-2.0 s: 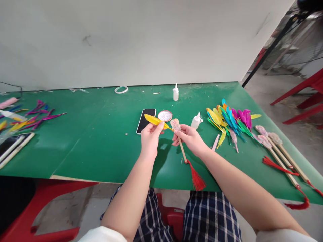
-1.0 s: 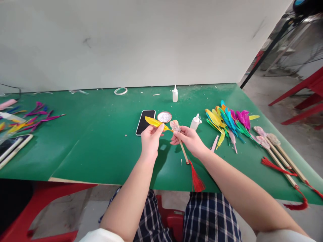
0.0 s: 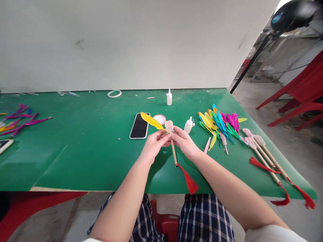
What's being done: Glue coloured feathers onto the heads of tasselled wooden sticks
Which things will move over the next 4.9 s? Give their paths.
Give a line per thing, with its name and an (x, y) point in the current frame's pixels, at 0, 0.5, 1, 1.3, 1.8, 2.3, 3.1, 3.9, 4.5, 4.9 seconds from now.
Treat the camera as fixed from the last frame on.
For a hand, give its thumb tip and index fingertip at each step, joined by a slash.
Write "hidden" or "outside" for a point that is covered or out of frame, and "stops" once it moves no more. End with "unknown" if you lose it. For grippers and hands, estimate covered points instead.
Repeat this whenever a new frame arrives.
wooden stick with pink head and red tassel: (174, 151) (159, 147) (160, 148) (159, 149) (160, 149) (160, 150) (160, 150) (161, 150) stops
golden yellow feather: (152, 122) (141, 116) (142, 116) (143, 116) (144, 115) (145, 116) (147, 115) (148, 115) (156, 111) (158, 113)
pale yellow feather: hidden hidden hidden hidden hidden hidden hidden (221, 110) (195, 123) (194, 121)
left hand: (172, 135)/(172, 130) (159, 127)/(161, 129) (160, 128)/(161, 130) (160, 127)/(161, 129) (161, 128)/(162, 130) (162, 129)/(163, 130) (164, 129)/(164, 131) (165, 130)/(165, 131) (170, 133)/(172, 124) (171, 135)/(174, 124)
right hand: (169, 133)/(165, 127) (188, 139)/(181, 140) (214, 126)/(213, 122) (212, 128)/(211, 122) (209, 121)/(209, 124) (216, 122)/(215, 116) (206, 128)/(206, 124) (213, 112)/(208, 113) (185, 126)/(182, 125) (184, 125)/(183, 129)

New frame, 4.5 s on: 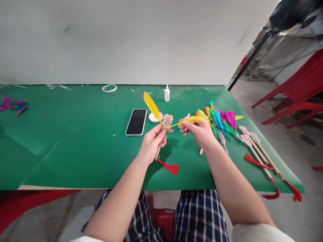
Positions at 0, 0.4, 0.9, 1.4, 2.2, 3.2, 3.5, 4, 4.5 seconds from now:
wooden stick with pink head and red tassel: (159, 148) (160, 149) (160, 149) (159, 150) (164, 150) (169, 155) (163, 157) (165, 162) (165, 163)
golden yellow feather: (152, 107) (155, 109) (156, 108) (154, 110) (149, 115) (147, 121) (145, 124) (153, 134) (149, 129)
pale yellow feather: (193, 120) (192, 118) (190, 119) (189, 119) (182, 116) (180, 116) (181, 115) (182, 116) (167, 118)
left hand: (167, 130)/(169, 120) (168, 132)/(171, 121) (169, 132)/(172, 122) (168, 131)/(170, 124) (169, 131)/(169, 126) (170, 133)/(169, 131) (166, 137)/(165, 139) (167, 144)/(162, 155) (164, 130)/(166, 127)
right hand: (183, 123)/(179, 122) (182, 122)/(181, 126) (180, 123)/(180, 127) (179, 123)/(179, 126) (169, 128)/(172, 131) (169, 129)/(173, 133) (171, 126)/(174, 130) (170, 127)/(174, 132) (167, 133)/(169, 138)

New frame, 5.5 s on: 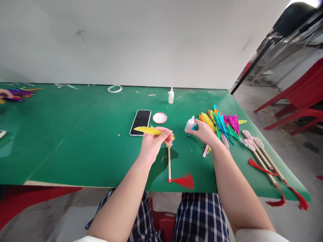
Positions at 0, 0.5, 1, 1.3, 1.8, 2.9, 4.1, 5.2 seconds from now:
pale yellow feather: (149, 130) (166, 147) (167, 147) (167, 147) (170, 145) (168, 143) (164, 132) (178, 156)
white glue bottle with yellow label: (190, 125) (185, 118) (186, 123) (187, 123) (192, 124) (191, 127) (187, 135) (208, 125)
left hand: (172, 131)/(171, 132) (177, 141)/(184, 136) (175, 140)/(180, 134) (175, 139)/(180, 134) (177, 138)/(182, 133) (176, 138)/(180, 134) (171, 133)/(174, 129) (176, 145)/(188, 140)
right hand: (187, 131)/(190, 123) (183, 125)/(183, 124) (183, 127)/(184, 118) (184, 127)/(184, 117) (186, 126)/(185, 118) (183, 126)/(185, 125) (175, 130)/(186, 138) (224, 112)/(202, 118)

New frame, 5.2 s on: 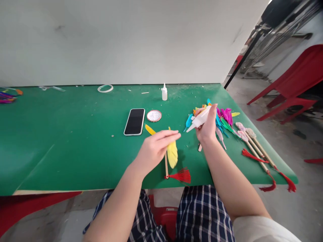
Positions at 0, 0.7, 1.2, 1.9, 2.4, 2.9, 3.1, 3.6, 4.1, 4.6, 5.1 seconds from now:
pale yellow feather: (172, 152) (180, 160) stops
left hand: (170, 142)/(181, 136) (180, 148)/(192, 148) stops
right hand: (215, 105)/(195, 113) (212, 106)/(195, 115) (209, 107)/(192, 117) stops

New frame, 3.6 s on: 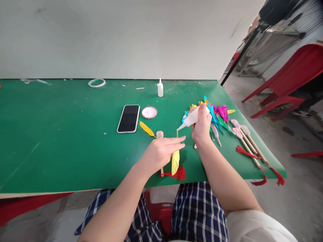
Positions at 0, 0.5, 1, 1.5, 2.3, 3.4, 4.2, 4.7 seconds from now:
pale yellow feather: (176, 159) (175, 159) (175, 159) (175, 159) (174, 160) (155, 118) (161, 122) (184, 110)
white glue bottle with yellow label: (193, 118) (193, 119) (193, 118) (194, 118) (191, 117) (174, 119) stops
left hand: (175, 146)/(186, 146) (176, 146)/(186, 147) (176, 147)/(186, 147) (176, 146)/(187, 147) (177, 147)/(187, 149) (155, 126)/(156, 127) (162, 130)/(161, 132) (167, 143)/(153, 153)
right hand: (205, 104)/(191, 114) (205, 104)/(189, 114) (205, 103)/(191, 114) (206, 103)/(194, 114) (196, 104)/(188, 115) (171, 122)/(175, 116) (181, 113)/(182, 115) (181, 113)/(186, 121)

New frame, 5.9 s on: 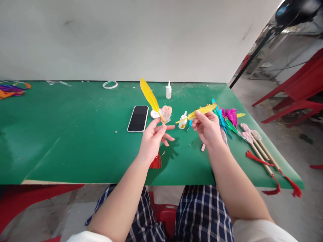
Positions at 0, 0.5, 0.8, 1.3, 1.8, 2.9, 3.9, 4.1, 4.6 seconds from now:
wooden stick with pink head and red tassel: (160, 138) (164, 143) (164, 143) (164, 144) (164, 147) (164, 150) (167, 142) (166, 147) (171, 147)
golden yellow feather: (150, 96) (157, 100) (158, 101) (159, 102) (158, 104) (163, 103) (156, 107) (156, 108) (156, 110)
pale yellow feather: (201, 112) (196, 113) (196, 114) (195, 114) (193, 115) (194, 114) (191, 115) (191, 114) (191, 111)
left hand: (167, 125)/(166, 117) (172, 129)/(171, 119) (172, 129)/(171, 120) (174, 128)/(172, 121) (175, 127)/(174, 122) (177, 129)/(179, 123) (174, 126)/(175, 129) (174, 126)/(176, 127) (176, 127)/(178, 132)
right hand: (196, 111)/(198, 115) (189, 114)/(190, 117) (189, 115)/(190, 117) (188, 116)/(189, 117) (176, 126)/(174, 127) (177, 123)/(178, 125) stops

